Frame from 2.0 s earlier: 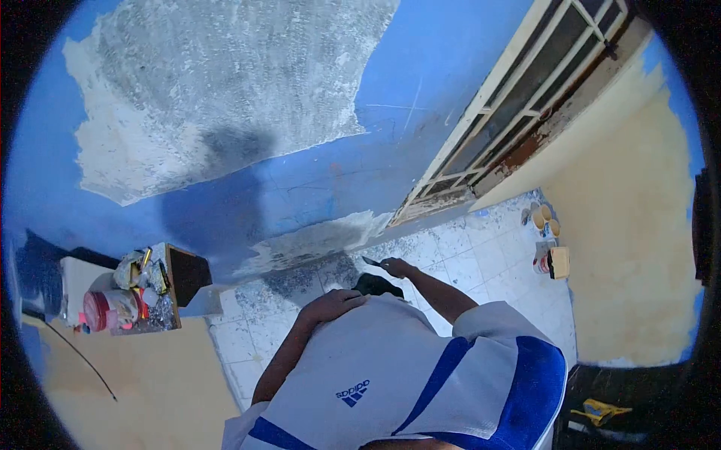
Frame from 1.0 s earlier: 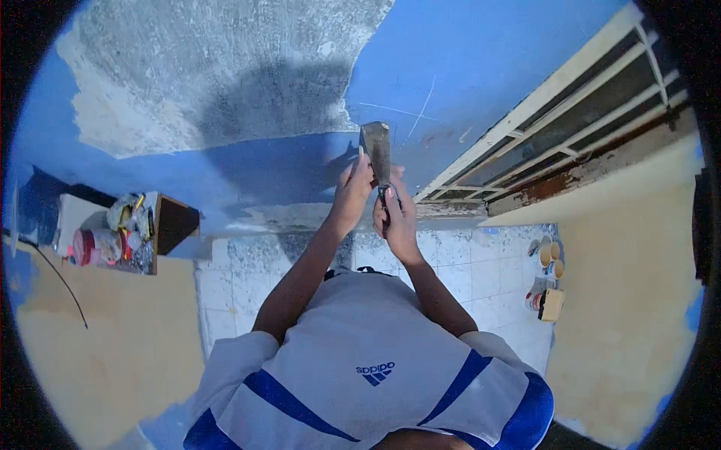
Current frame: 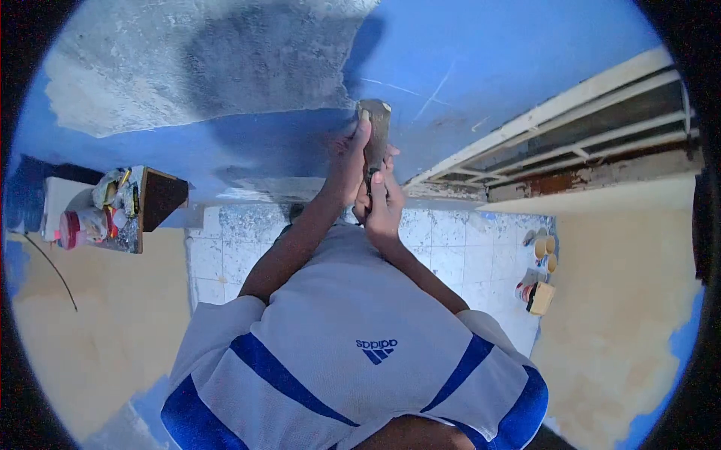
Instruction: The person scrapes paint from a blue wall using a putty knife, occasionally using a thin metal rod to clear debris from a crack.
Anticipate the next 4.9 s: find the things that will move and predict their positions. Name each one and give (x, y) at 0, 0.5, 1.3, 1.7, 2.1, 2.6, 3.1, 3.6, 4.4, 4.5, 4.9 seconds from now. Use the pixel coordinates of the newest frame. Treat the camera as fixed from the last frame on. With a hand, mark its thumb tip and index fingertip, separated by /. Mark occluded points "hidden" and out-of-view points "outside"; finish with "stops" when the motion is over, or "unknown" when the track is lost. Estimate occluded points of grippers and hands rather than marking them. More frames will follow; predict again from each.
metal putty knife with black handle: (374, 154) (389, 169) (376, 154) (384, 154) (379, 154) (376, 150) (343, 151) (362, 153) (352, 120) (358, 136) (366, 159)
left hand: (362, 121)/(380, 132) (374, 131)/(396, 144) (364, 118)/(385, 133) (368, 120)/(390, 138) (367, 130)/(386, 137) (364, 122)/(382, 134) (330, 126)/(347, 131) (358, 124)/(368, 137) (341, 81)/(357, 95) (349, 103)/(364, 112) (359, 130)/(372, 143)
right hand: (379, 174)/(362, 179) (397, 189)/(379, 186) (384, 173)/(366, 167) (394, 174)/(376, 172) (389, 175)/(371, 164) (384, 169)/(367, 172) (358, 177)/(343, 172) (369, 171)/(349, 169) (357, 143)/(339, 126) (364, 154)/(346, 144) (374, 178)/(357, 187)

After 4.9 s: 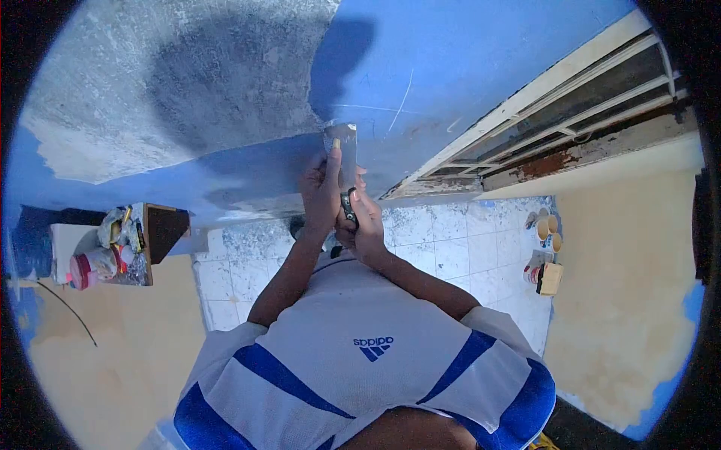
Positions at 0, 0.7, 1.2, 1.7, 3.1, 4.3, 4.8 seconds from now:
metal putty knife with black handle: (346, 177) (343, 166) (343, 184) (338, 173) (333, 169) (330, 177) (324, 171)
left hand: (335, 152)/(349, 161) (333, 136)/(352, 156) (329, 154)/(348, 167) (332, 146)/(343, 154) (328, 143)/(337, 152) (321, 153)/(336, 156) (317, 145)/(335, 154)
right hand: (356, 193)/(342, 204) (346, 184)/(333, 200) (351, 199)/(342, 216) (344, 191)/(334, 208) (342, 182)/(325, 191) (342, 189)/(327, 201) (334, 187)/(321, 202)

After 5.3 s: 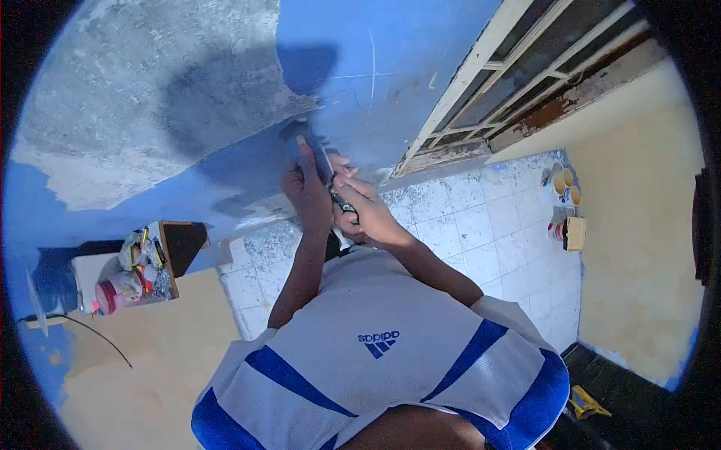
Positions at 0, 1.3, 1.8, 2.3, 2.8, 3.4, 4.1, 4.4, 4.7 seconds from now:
metal putty knife with black handle: (323, 169) (306, 146) (318, 146) (318, 142) (323, 164) (305, 142) (297, 158) (315, 149) (312, 147)
left hand: (305, 145)/(329, 154) (289, 121)/(303, 127) (302, 115)/(321, 128) (301, 116)/(319, 128) (305, 135)/(327, 149) (293, 114)/(311, 129) (283, 134)/(299, 143) (306, 125)/(318, 129) (302, 118)/(313, 124)
right hand: (339, 179)/(325, 179) (317, 175)/(311, 169) (331, 167)/(319, 174) (330, 160)/(317, 171) (338, 173)/(328, 189) (319, 158)/(301, 170) (314, 172)/(304, 187) (332, 162)/(313, 171) (325, 163)/(311, 169)

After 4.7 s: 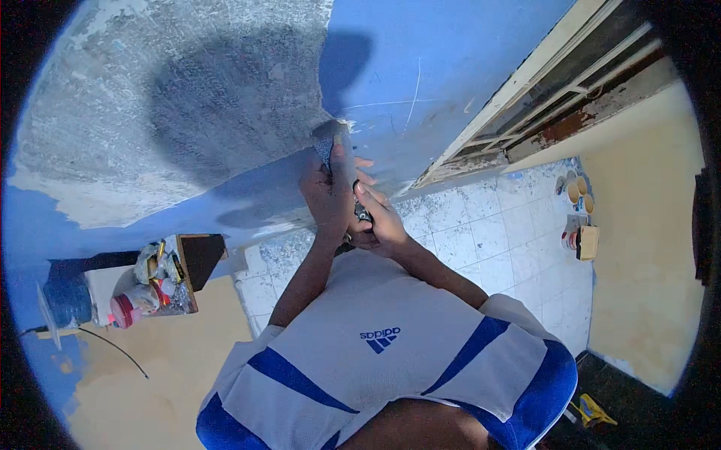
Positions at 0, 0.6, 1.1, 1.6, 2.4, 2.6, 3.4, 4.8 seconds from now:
metal putty knife with black handle: (347, 174) (347, 189) (366, 187) (352, 168) (366, 180) (356, 172) (340, 197) (324, 165)
left hand: (340, 148)/(350, 152) (328, 163)/(356, 176) (357, 157)/(369, 169) (342, 142)/(352, 146) (350, 149)/(364, 163) (350, 142)/(356, 157) (320, 165)/(341, 176) (304, 138)/(315, 134)
right hand: (359, 189)/(343, 193) (368, 206)/(355, 216) (380, 197)/(365, 206) (364, 182)/(355, 200) (381, 194)/(370, 200) (371, 187)/(361, 197) (361, 215)/(341, 202) (341, 187)/(320, 176)

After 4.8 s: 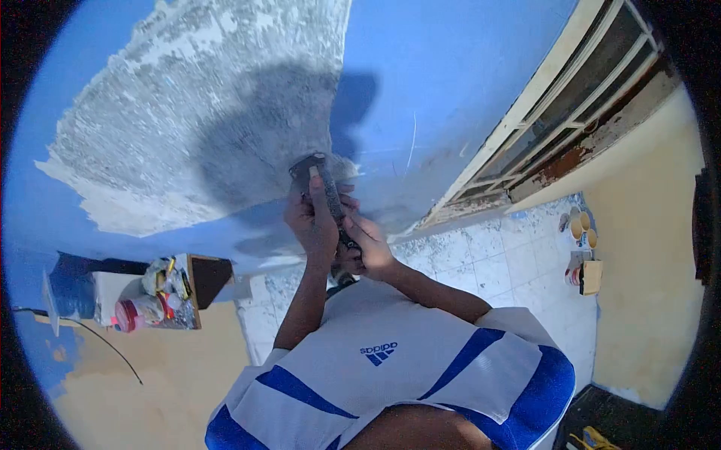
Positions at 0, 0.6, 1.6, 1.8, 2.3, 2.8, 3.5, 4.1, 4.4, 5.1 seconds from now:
metal putty knife with black handle: (331, 202) (343, 198) (362, 204) (363, 205) (356, 192) (356, 211) (337, 193) (318, 153) (338, 185) (349, 203)
left hand: (314, 178)/(324, 175) (321, 167)/(328, 166) (352, 180)/(354, 178) (354, 179)/(356, 179) (335, 164)/(349, 168) (344, 182)/(350, 187) (323, 162)/(334, 170) (293, 113)/(312, 122) (324, 154)/(330, 155) (339, 177)/(346, 173)
right hand: (345, 222)/(327, 212) (358, 212)/(338, 202) (375, 219)/(355, 212) (377, 220)/(360, 221) (376, 202)/(358, 207) (370, 223)/(356, 230) (349, 211)/(333, 214) (342, 185)/(324, 191) (350, 201)/(339, 211) (364, 217)/(349, 228)

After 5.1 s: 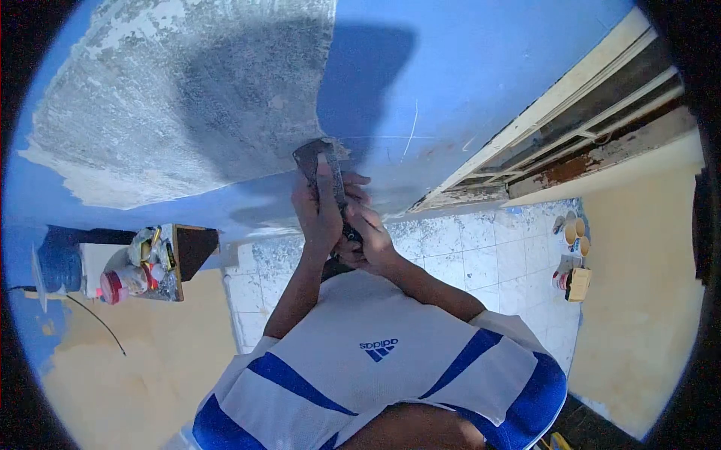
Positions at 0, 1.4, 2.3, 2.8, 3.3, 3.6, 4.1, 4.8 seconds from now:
metal putty knife with black handle: (336, 191) (331, 194) (325, 230) (333, 201) (323, 183) (331, 188) (329, 192) (334, 180)
left hand: (326, 165)/(335, 159) (325, 158)/(333, 157) (318, 197)/(332, 189) (325, 170)/(341, 167) (319, 150)/(331, 148) (322, 156)/(337, 157) (320, 152)/(334, 153) (326, 151)/(336, 146)
right hand: (351, 207)/(334, 216) (344, 209)/(329, 223) (342, 246)/(322, 254) (348, 219)/(330, 225) (339, 195)/(315, 198) (347, 203)/(326, 211) (344, 208)/(322, 209) (348, 196)/(324, 199)

